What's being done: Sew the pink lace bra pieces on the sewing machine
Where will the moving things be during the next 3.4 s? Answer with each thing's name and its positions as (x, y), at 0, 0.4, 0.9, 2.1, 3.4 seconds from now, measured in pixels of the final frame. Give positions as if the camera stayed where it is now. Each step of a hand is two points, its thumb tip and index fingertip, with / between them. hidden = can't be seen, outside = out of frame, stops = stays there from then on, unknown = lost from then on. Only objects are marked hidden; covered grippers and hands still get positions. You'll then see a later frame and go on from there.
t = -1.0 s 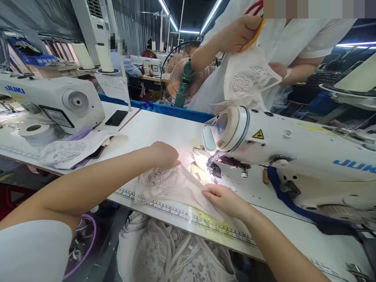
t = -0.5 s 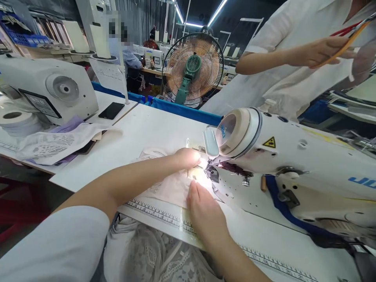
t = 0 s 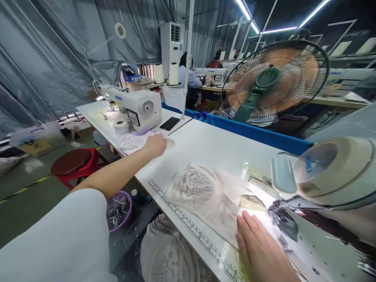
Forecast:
pink lace bra piece: (206, 196) (207, 180) (210, 195) (217, 186) (216, 175)
left hand: (169, 147)/(167, 146) (232, 210)/(235, 215) (258, 218)/(255, 214) (263, 218)/(259, 212) (258, 219)/(253, 223)
right hand: (238, 234)/(237, 219) (239, 228)/(232, 215) (257, 251)/(254, 236) (264, 256)/(260, 238) (264, 255)/(262, 237)

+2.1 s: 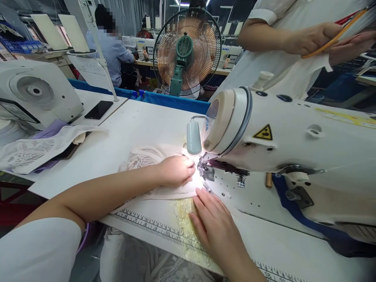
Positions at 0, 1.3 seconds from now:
pink lace bra piece: (156, 168) (153, 159)
left hand: (192, 179)/(191, 175) (189, 183)/(188, 186)

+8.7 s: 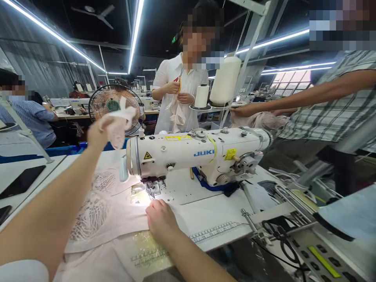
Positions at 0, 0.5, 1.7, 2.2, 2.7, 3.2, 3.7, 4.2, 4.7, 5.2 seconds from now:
pink lace bra piece: (100, 223) (105, 233) (101, 220) (103, 217) (105, 218) (104, 215) (106, 208) (106, 207) (101, 201) (98, 200)
left hand: (104, 127)/(102, 124) (130, 184)/(132, 183) (149, 216)/(145, 204) (149, 211)/(145, 201) (138, 226)/(144, 220) (140, 217)/(143, 216) (140, 213)/(144, 212) (140, 212)/(144, 211) (136, 200)/(139, 200) (135, 203)/(138, 200)
right hand: (151, 216)/(149, 220) (153, 216)/(150, 221) (148, 237)/(143, 228) (146, 236)/(142, 228) (144, 233)/(136, 221) (149, 229)/(142, 226) (149, 230)/(144, 229) (149, 230)/(145, 229) (150, 229)/(144, 231) (119, 231)/(115, 231)

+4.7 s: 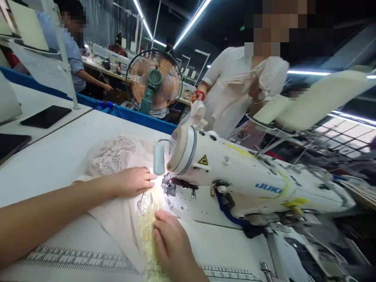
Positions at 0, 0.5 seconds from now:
right hand: (161, 230)/(154, 229) (129, 217)/(124, 215)

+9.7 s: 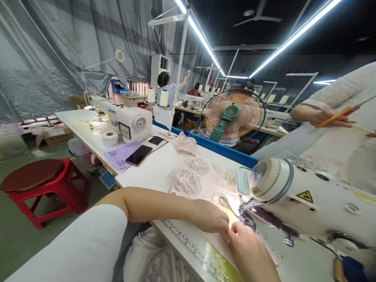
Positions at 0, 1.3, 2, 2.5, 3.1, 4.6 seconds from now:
pink lace bra piece: (194, 188) (201, 181) (201, 181) (202, 183) (201, 184) (205, 198)
right hand: (231, 233)/(234, 247) (236, 240)/(223, 223) (247, 256)/(253, 269) (247, 263)/(246, 267) (247, 268)/(239, 263) (246, 266)/(236, 258)

